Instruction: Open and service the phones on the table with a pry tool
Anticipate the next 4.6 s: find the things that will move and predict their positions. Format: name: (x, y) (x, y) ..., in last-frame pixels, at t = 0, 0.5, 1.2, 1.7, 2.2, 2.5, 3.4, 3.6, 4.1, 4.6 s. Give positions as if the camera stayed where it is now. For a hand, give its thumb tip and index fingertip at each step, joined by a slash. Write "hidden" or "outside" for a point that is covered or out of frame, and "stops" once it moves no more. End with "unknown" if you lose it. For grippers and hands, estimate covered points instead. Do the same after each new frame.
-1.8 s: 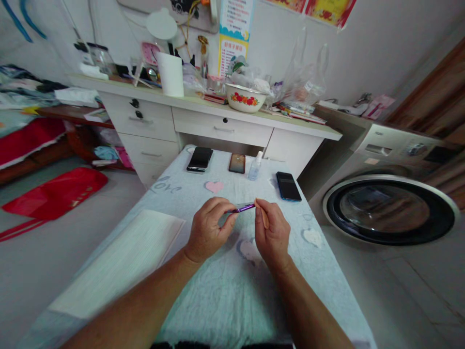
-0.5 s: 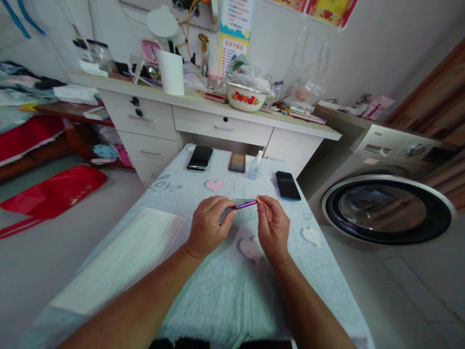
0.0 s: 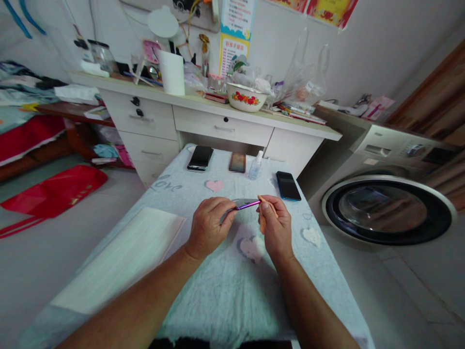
small orange pry tool: (270, 209) (272, 212) (260, 217) (246, 220) (252, 216) (245, 218) (255, 210) (254, 209) (239, 215) (251, 212)
left hand: (234, 211)/(236, 207) (235, 210)/(239, 208) (238, 218)/(240, 217) (236, 219)/(236, 221) (235, 221)/(239, 221) (233, 219)/(236, 219) (231, 217)/(237, 212) (229, 213)/(235, 209) stops
right hand: (264, 202)/(260, 199) (264, 207)/(261, 202) (254, 213)/(248, 205) (241, 218)/(235, 210) (247, 214)/(240, 207) (241, 217)/(235, 210) (251, 205)/(246, 200) (249, 206)/(244, 200) (238, 214)/(232, 206) (249, 210)/(242, 201)

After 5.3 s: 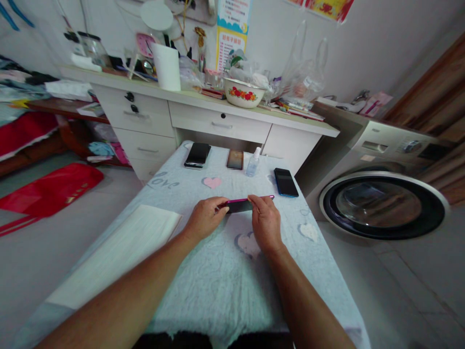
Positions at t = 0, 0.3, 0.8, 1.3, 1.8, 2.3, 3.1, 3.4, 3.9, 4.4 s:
small orange pry tool: (256, 207) (257, 206) (246, 210) (235, 211) (242, 209) (235, 211) (244, 209) (244, 209) (237, 211) (237, 211)
right hand: (255, 203)/(247, 196) (255, 202)/(249, 196) (244, 206)/(238, 199) (234, 211)/(227, 202) (242, 207)/(235, 199) (234, 211)/(226, 203) (242, 208)/(235, 199) (242, 207)/(235, 199) (236, 211)/(228, 202) (236, 210)/(228, 201)

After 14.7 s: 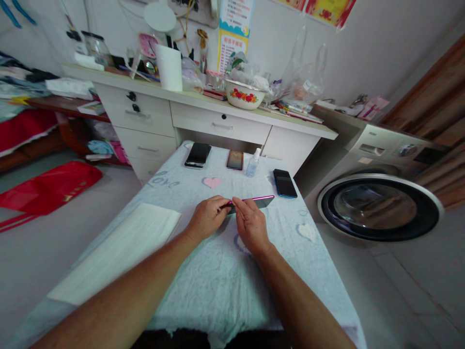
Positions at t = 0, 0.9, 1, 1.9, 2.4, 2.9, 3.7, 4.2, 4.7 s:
right hand: (238, 209)/(231, 199) (244, 206)/(237, 197) (244, 205)/(238, 196) (242, 206)/(236, 197) (242, 206)/(236, 197) (245, 205)/(239, 196) (235, 209)/(230, 199) (236, 210)/(229, 199) (246, 206)/(241, 196)

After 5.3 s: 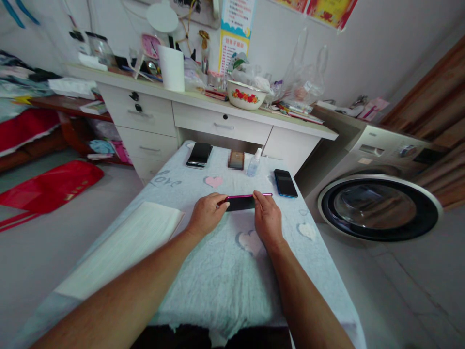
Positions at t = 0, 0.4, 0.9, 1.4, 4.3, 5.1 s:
small orange pry tool: (259, 202) (262, 202) (267, 200) (268, 200) (273, 198) (269, 202)
right hand: (257, 200)/(252, 192) (262, 199)/(256, 190) (265, 197)/(261, 191) (266, 196)/(263, 190) (272, 195)/(267, 189) (266, 200)/(261, 205)

